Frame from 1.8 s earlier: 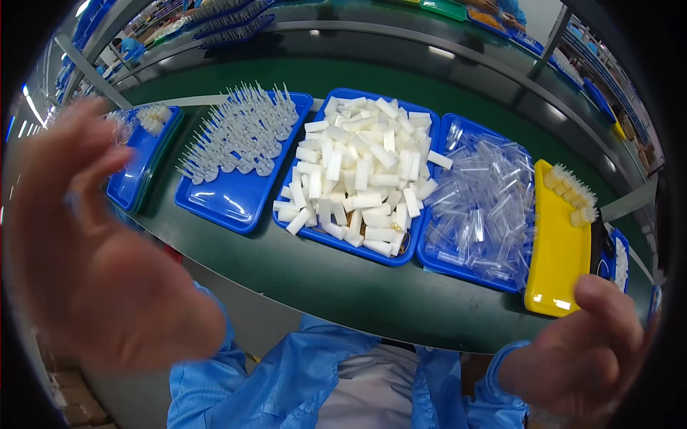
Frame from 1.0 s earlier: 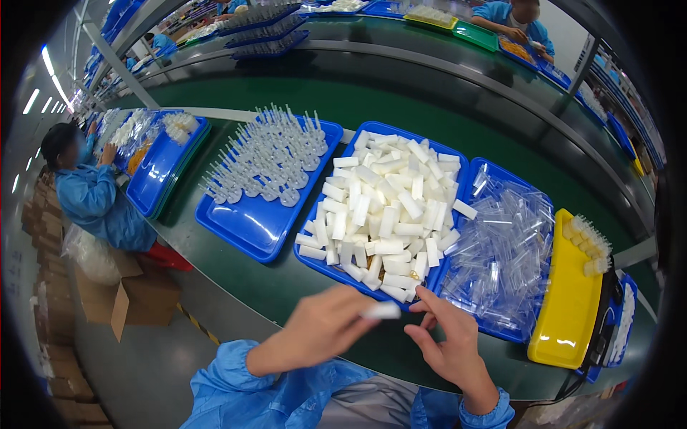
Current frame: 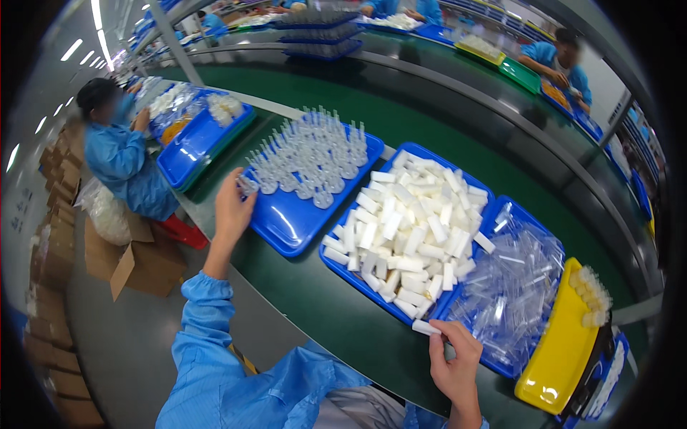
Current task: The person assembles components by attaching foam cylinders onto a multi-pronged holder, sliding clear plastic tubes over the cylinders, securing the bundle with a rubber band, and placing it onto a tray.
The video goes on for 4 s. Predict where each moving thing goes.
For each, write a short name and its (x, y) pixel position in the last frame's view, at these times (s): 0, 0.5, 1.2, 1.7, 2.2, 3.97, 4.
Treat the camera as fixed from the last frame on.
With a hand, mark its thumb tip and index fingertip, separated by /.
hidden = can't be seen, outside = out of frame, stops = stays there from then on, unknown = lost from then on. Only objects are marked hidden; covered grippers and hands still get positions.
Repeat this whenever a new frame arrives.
multi-pronged plastic holder: (247, 184) (388, 251) (461, 294) (459, 297) (459, 304) (431, 228) (429, 226)
white foam cylinder: (426, 328) (492, 314) (512, 308) (504, 312) (486, 315) (445, 236) (443, 233)
white foam cylinder: (484, 242) (484, 242) (484, 242) (484, 242) (484, 242) (492, 228) (492, 227)
left hand: (252, 192)/(241, 169) (369, 268)/(383, 233) (436, 305)/(447, 276) (434, 308)/(446, 281) (436, 319)/(452, 291) (419, 225)/(430, 212) (417, 224)/(428, 210)
right hand: (435, 334)/(434, 322) (488, 323)/(489, 311) (503, 319)/(505, 307) (498, 322)/(499, 310) (476, 328)/(481, 310) (486, 235)/(488, 220) (490, 237)/(491, 221)

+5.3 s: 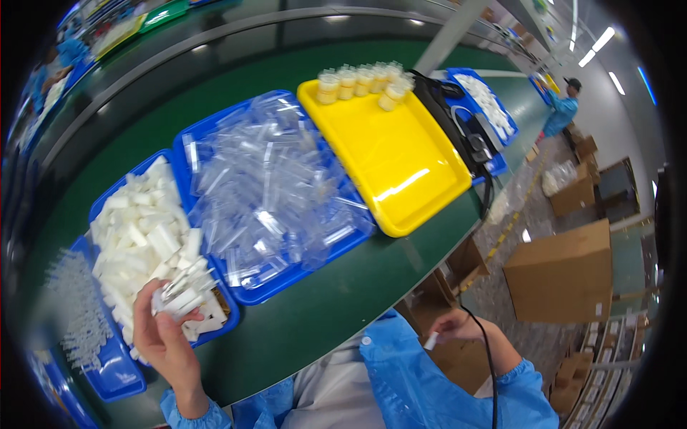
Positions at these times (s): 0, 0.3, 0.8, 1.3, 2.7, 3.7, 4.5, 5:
multi-pronged plastic holder: (172, 296) (184, 289) (203, 287) (210, 285) (230, 286) (173, 290) (124, 287) (137, 288)
white foam cylinder: (185, 304) (199, 296) (222, 292) (224, 287) (244, 282) (186, 281) (133, 282) (151, 283)
white foam cylinder: (432, 340) (484, 330) (419, 265) (252, 247) (243, 263) (163, 279) (110, 283) (129, 283)
white foam cylinder: hidden hidden hidden hidden hidden hidden (174, 241) (210, 262)
left hand: (158, 311)/(156, 279) (170, 303)/(167, 271) (203, 304)/(188, 271) (215, 306)/(194, 275) (239, 305)/(216, 277) (185, 305)/(158, 279) (114, 293)/(115, 269) (138, 294)/(128, 270)
right hand: (437, 342)/(430, 337) (488, 327)/(481, 324) (435, 262)/(428, 251) (275, 245)/(262, 233) (271, 262)/(254, 239) (256, 264)/(240, 241) (175, 252)/(178, 238) (217, 262)/(205, 256)

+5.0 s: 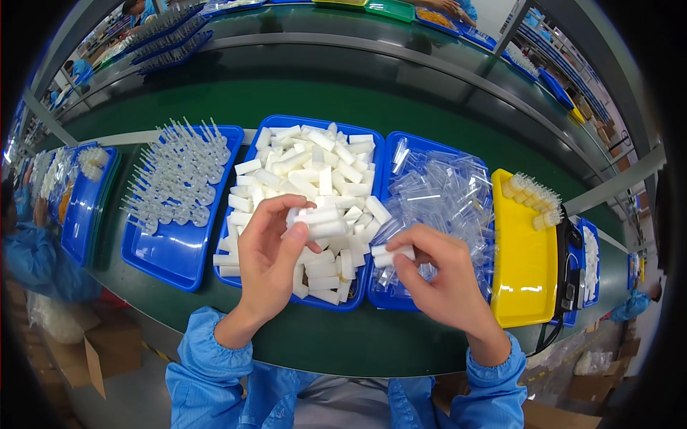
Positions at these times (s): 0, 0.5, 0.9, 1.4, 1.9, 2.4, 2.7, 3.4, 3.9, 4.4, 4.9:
multi-pronged plastic holder: (305, 222) (354, 264) (360, 266) (367, 272) (374, 278) (374, 272) (315, 223) (322, 221) (354, 258) (358, 263) (367, 270)
white foam cylinder: (325, 230) (367, 273) (373, 271) (378, 282) (387, 273) (384, 263) (329, 218) (338, 215) (369, 254) (372, 252) (381, 256)
white foam cylinder: (318, 217) (368, 257) (372, 257) (380, 264) hidden hidden hidden hidden hidden hidden hidden
white foam cylinder: (392, 254) (420, 270) (423, 263) (418, 279) (407, 285) (388, 274) (336, 229) (343, 227) (368, 270) (372, 273) (380, 278)
white foam cylinder: hidden hidden hidden hidden hidden hidden hidden (330, 309) (429, 265) (420, 260) (416, 269)
left hand: (305, 228)/(305, 201) (350, 283)/(354, 247) (349, 281)/(352, 253) (352, 289)/(363, 253) (363, 293)/(372, 259) (366, 290)/(370, 256) (311, 243)/(306, 205) (317, 237)/(314, 203) (344, 273)/(351, 242) (345, 280)/(356, 245) (358, 286)/(365, 252)
right hand: (397, 258)/(392, 247) (424, 278)/(423, 259) (427, 272)/(425, 255) (419, 284)/(415, 268) (410, 291)/(408, 270) (403, 287)/(408, 263) (389, 292)/(394, 273) (349, 319)/(346, 305) (434, 266)/(431, 254) (430, 267)/(425, 251) (425, 271)/(419, 257)

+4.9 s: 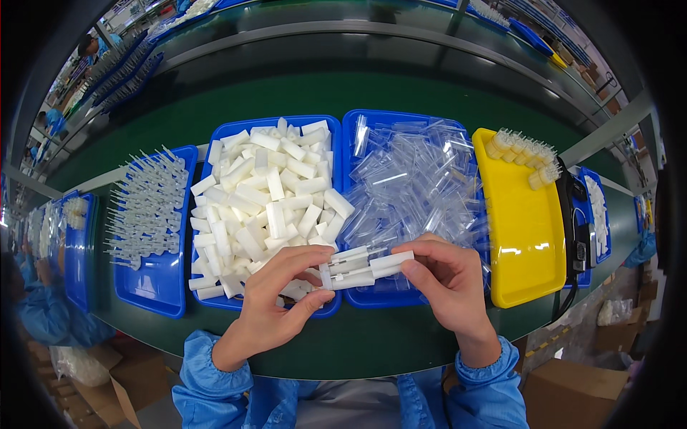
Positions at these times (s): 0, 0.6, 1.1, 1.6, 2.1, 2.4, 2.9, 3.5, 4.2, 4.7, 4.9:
multi-pronged plastic holder: (336, 273) (344, 274) (278, 236) (276, 236) (315, 265) (317, 268) (330, 273) (332, 274) (336, 280) stops
white foam cylinder: (392, 264) (361, 271) (299, 241) (301, 242) (333, 270) (334, 278) (346, 280) (350, 280) (354, 285) (359, 287) hidden
white foam cylinder: hidden hidden hidden (309, 306) (404, 263) (398, 255) (388, 267) (390, 264) (392, 268) (375, 272) (366, 270)
left hand: (331, 292)/(329, 256) (336, 293)/(335, 258) (275, 255)/(273, 217) (273, 247)/(273, 217) (314, 279)/(314, 246) (310, 283)/(313, 251) (328, 290)/(326, 254) (332, 294)/(328, 261) (334, 299)/(331, 266) stops
right hand: (403, 265)/(394, 250) (387, 277)/(381, 253) (344, 318)/(328, 296) (330, 316)/(322, 300) (414, 263)/(410, 253) (413, 255)/(406, 241) (404, 264)/(395, 251) (406, 262)/(397, 249) (406, 265)/(398, 253) (392, 272)/(389, 253) (387, 275)/(387, 250)

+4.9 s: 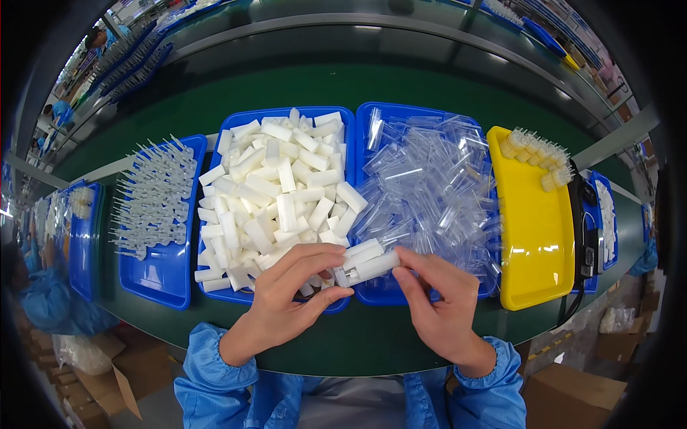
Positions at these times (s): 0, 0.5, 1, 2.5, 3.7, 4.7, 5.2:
multi-pronged plastic holder: (350, 272) (342, 263) (292, 247) (320, 272) (321, 273) (326, 276) (337, 280)
white foam cylinder: (377, 266) (359, 262) (313, 255) (333, 280) (334, 282) (343, 279) (357, 284)
clear plastic tube: hidden hidden hidden (384, 279) (381, 282) (388, 276) (361, 282)
left hand: (347, 291)/(344, 259) (342, 284)/(337, 252) (291, 254)/(301, 222) (336, 289)/(339, 265) (336, 290)/(342, 270) (309, 272)/(330, 243) (327, 281)/(353, 259)
right hand: (398, 272)/(399, 247) (391, 281)/(391, 249) (391, 288)/(377, 265) (385, 287)/(387, 264) (378, 292)/(380, 269) (390, 296)/(393, 263) (376, 303)/(378, 264)

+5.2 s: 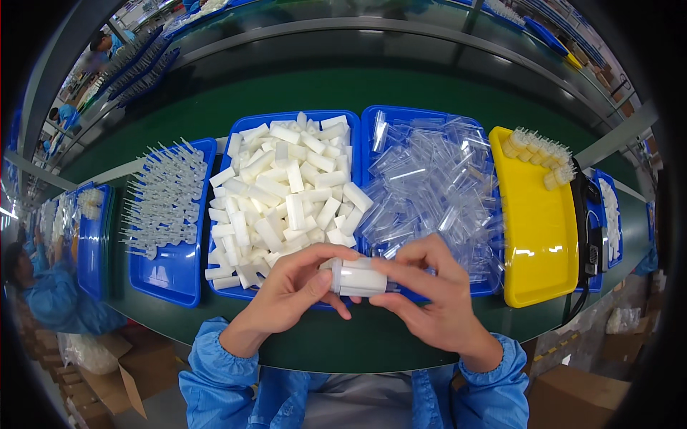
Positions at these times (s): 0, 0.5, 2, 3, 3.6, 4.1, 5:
multi-pronged plastic holder: (342, 277) (302, 245) (333, 267) (327, 272) stops
white foam cylinder: (362, 280) (316, 245) hidden hidden hidden hidden hidden
clear plastic tube: (365, 278) (313, 242) (347, 255) (340, 259) stops
clear plastic tube: hidden (394, 235) (395, 262) (387, 272) stops
left hand: (332, 277)/(357, 256) (294, 242)/(309, 223) (347, 283)/(348, 244) (344, 286)/(350, 259) (345, 287)/(352, 261) (344, 286)/(345, 264) (342, 289)/(347, 268)
right hand: (380, 299)/(381, 260) (385, 278)/(387, 261) (396, 276)/(398, 252) (390, 284)/(391, 260) (386, 281)/(386, 259) stops

